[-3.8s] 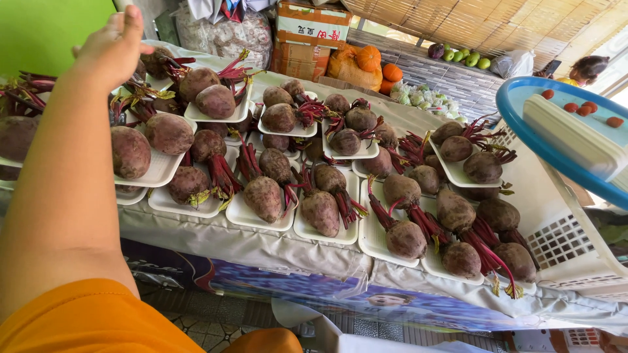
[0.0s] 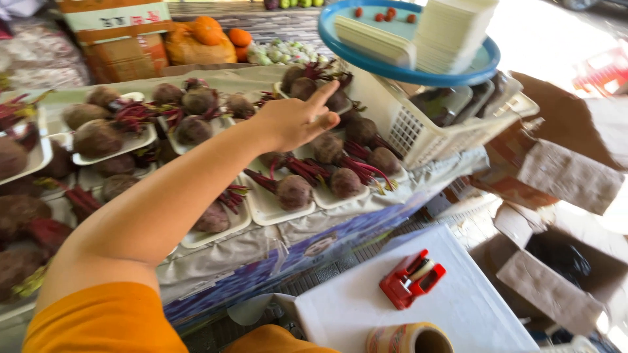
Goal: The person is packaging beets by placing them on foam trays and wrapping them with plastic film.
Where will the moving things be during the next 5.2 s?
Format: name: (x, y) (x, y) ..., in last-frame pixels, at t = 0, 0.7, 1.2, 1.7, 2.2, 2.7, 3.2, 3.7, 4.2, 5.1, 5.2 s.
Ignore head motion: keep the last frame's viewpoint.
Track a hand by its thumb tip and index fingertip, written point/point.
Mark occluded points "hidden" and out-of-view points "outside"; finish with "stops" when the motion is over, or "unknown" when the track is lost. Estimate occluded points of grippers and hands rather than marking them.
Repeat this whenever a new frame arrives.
yellow roll of plastic film: (410, 339) (410, 339) (397, 349) (367, 317) (361, 311) (335, 301) (330, 317) (332, 326) (342, 345) (355, 343) (355, 343)
left hand: (344, 121)/(338, 83) (421, 334)/(431, 329) outside/(455, 346) (394, 307)/(408, 308) (388, 300)/(393, 295) (346, 273)/(351, 270) (335, 278)/(345, 277) (320, 293)/(321, 296) (341, 296)/(341, 285) (344, 340)/(375, 323) (344, 340)/(375, 323)
right hand: (416, 342)/outside outside outside outside outside outside outside outside outside outside outside

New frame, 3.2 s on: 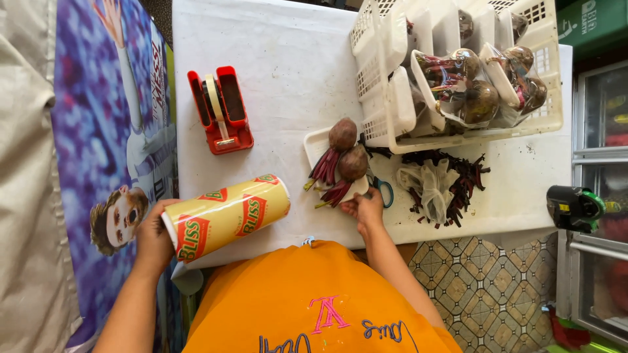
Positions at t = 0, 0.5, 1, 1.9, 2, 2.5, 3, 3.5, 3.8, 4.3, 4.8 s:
yellow roll of plastic film: (228, 217) (239, 211) (258, 215) (263, 203) (263, 204) (263, 206) (258, 212) (260, 224) (260, 224) (261, 229) (259, 223)
left hand: (180, 218)/(183, 204) (195, 223)/(200, 220) (205, 219)/(194, 207) (251, 234)/(250, 198) (250, 234)/(250, 198) (257, 227)/(251, 206) (264, 227)/(255, 227) (256, 227)/(249, 231) (257, 236)/(250, 241) (256, 242)/(256, 232) (276, 246)/(292, 233)
right hand: (356, 195)/(366, 188) (306, 218)/(301, 188) (308, 223)/(311, 187) (301, 197)/(301, 195) (300, 197)/(301, 197) (301, 205)/(304, 210) (303, 196)/(302, 201) (311, 189)/(310, 192) (315, 188)/(314, 191) (316, 186)/(314, 187) (325, 207)/(327, 207)

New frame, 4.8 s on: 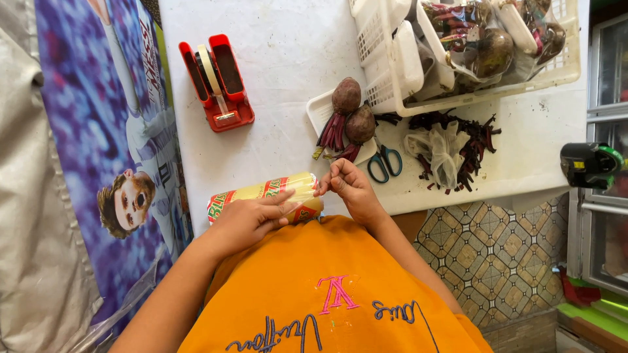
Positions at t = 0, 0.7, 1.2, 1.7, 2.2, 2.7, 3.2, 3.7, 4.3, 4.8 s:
yellow roll of plastic film: (265, 199) (262, 202) (268, 209) (271, 181) (270, 180) (270, 180) (272, 182) (270, 182) (272, 183) (263, 166)
white foam tray with two beets: (342, 124) (338, 129) (338, 123) (341, 127) (340, 118) (340, 118) (339, 127) (338, 131) (363, 156) (343, 159)
left hand: (284, 219)/(299, 205) (285, 221)/(302, 213) (275, 186)/(288, 181) (257, 130)/(269, 129) (257, 128)/(270, 128) (265, 139)/(278, 140) (259, 135)/(273, 137) (260, 135)/(274, 136) (260, 133)/(274, 134) (256, 94)/(272, 95)
right hand: (331, 177)/(332, 176) (350, 124)/(369, 114) (312, 212)/(305, 194) (367, 130)/(384, 125) (301, 155)/(319, 142) (302, 117)/(304, 111) (356, 126)/(371, 123) (342, 131)/(355, 124) (386, 162)/(379, 149) (371, 161)/(364, 141)

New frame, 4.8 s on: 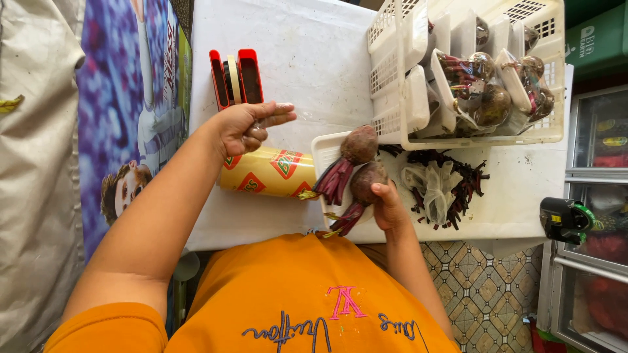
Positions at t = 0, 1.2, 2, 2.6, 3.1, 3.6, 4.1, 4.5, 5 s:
yellow roll of plastic film: (267, 174) (232, 160) (235, 156) (235, 156) (230, 154) stops
white foam tray with two beets: (347, 178) (284, 180) (283, 180) (287, 177) (279, 162) (283, 167) stops
left hand: (276, 105)/(291, 108) (295, 78)/(310, 85) (324, 56)/(334, 64) (345, 77)/(355, 78) (300, 211)/(322, 191) (291, 226)/(304, 210) (288, 218)/(303, 208) (288, 218)/(301, 209) (286, 214)/(300, 202)
right hand: (372, 184)/(367, 165) (302, 182)/(305, 164) (298, 177)/(302, 168) (295, 169)/(295, 166) (293, 164)/(302, 163) (284, 156)/(298, 158) (319, 159)/(320, 147) (313, 178)/(299, 181) (347, 207)/(345, 219)

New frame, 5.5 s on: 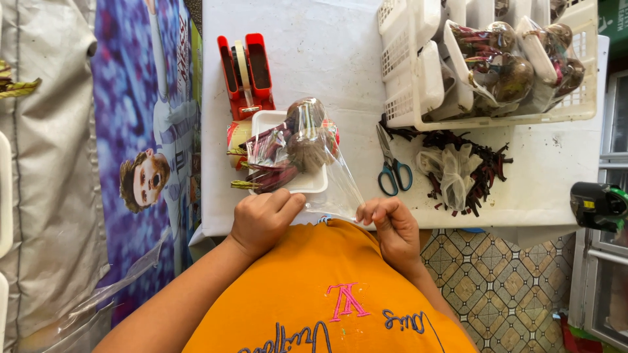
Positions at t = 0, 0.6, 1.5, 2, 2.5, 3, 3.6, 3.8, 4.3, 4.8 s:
white foam tray with two beets: (289, 150) (289, 147) (293, 150) (295, 147) (293, 150) (295, 145) (296, 146) (294, 147) (296, 168) (298, 179)
left hand: (300, 200)/(299, 199) (299, 196)/(293, 199) (264, 211)/(267, 211) (268, 207)/(256, 198) (268, 216)/(266, 212) (274, 185)/(270, 182) (283, 196)/(288, 182) (284, 201)/(288, 186) (285, 221)/(287, 197) (277, 217)/(281, 191)
right hand: (377, 213)/(372, 223) (320, 190)/(312, 191) (327, 174)/(321, 190) (329, 176)/(318, 187) (325, 180)/(319, 193) (331, 178)/(322, 185) (330, 183)/(322, 184) (337, 177)/(331, 179) (331, 195)/(316, 174) (323, 222)/(313, 196)

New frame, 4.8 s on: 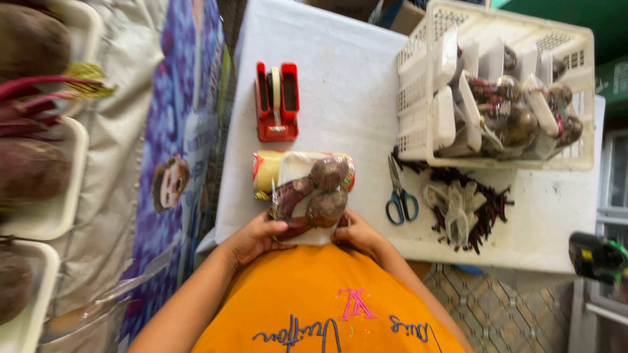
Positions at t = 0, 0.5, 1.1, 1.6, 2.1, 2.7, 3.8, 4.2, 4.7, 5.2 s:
yellow roll of plastic film: (285, 173) (285, 173) (285, 173) (285, 173) (329, 208) (333, 214) stops
white foam tray with two beets: (312, 196) (318, 199) (350, 194) (357, 169) (363, 154) (360, 154) (349, 142) (340, 141) stops
left hand: (290, 229)/(295, 205) (296, 242)/(299, 205) (309, 232)/(315, 200) (278, 181)/(288, 154) (303, 203)/(301, 190) (290, 163)/(289, 166) (333, 185)/(338, 165) (329, 185)/(332, 161) (327, 185)/(331, 157) (325, 189)/(331, 163)
right hand: (330, 240)/(323, 214) (334, 236)/(333, 214) (369, 237)/(361, 199) (372, 207)/(362, 178) (376, 187)/(365, 167) (373, 184)/(369, 163) (370, 167)/(362, 150) (378, 167)/(364, 153) (393, 203)/(397, 190) (403, 219)/(404, 199)

